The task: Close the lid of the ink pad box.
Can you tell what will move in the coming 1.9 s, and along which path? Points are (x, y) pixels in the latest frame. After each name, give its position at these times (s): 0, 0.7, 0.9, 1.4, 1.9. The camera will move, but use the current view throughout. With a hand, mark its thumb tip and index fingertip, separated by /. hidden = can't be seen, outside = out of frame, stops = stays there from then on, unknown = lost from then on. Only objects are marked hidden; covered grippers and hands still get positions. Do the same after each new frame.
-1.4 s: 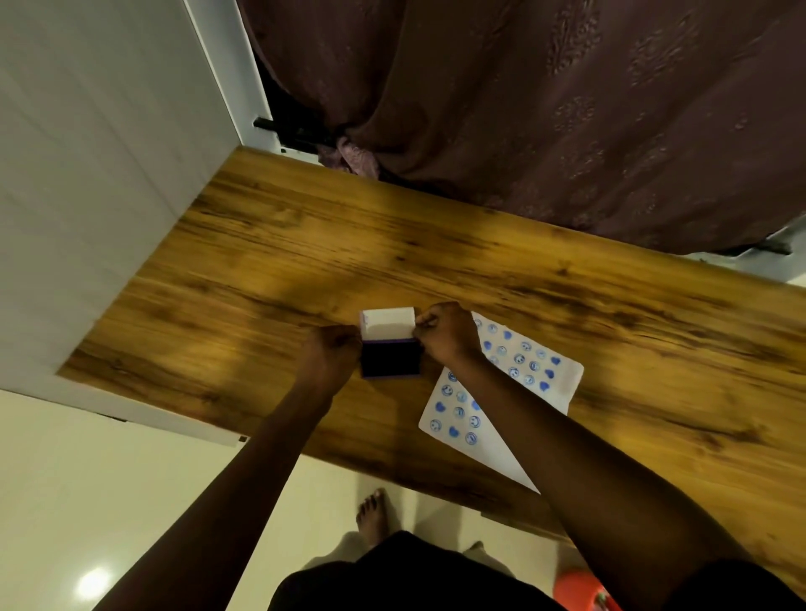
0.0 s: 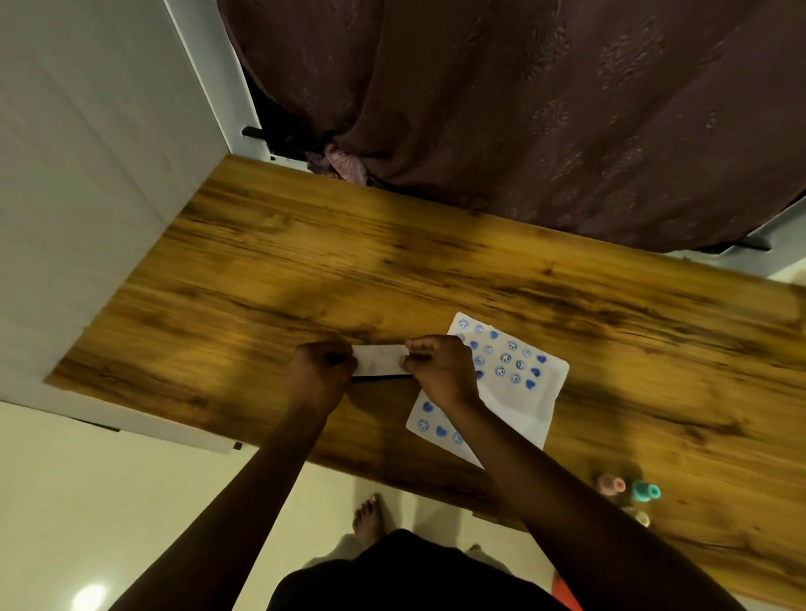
ink pad box with white lid: (380, 362) (380, 366) (382, 365) (461, 348) (596, 390)
left hand: (352, 361)/(355, 357) (356, 369)/(355, 358) (356, 370)/(351, 355) (431, 351)/(430, 334) (565, 379)/(565, 362)
right hand: (403, 358)/(407, 342) (409, 360)/(408, 343) (412, 360)/(412, 342) (491, 343)/(497, 331) (628, 396)/(635, 385)

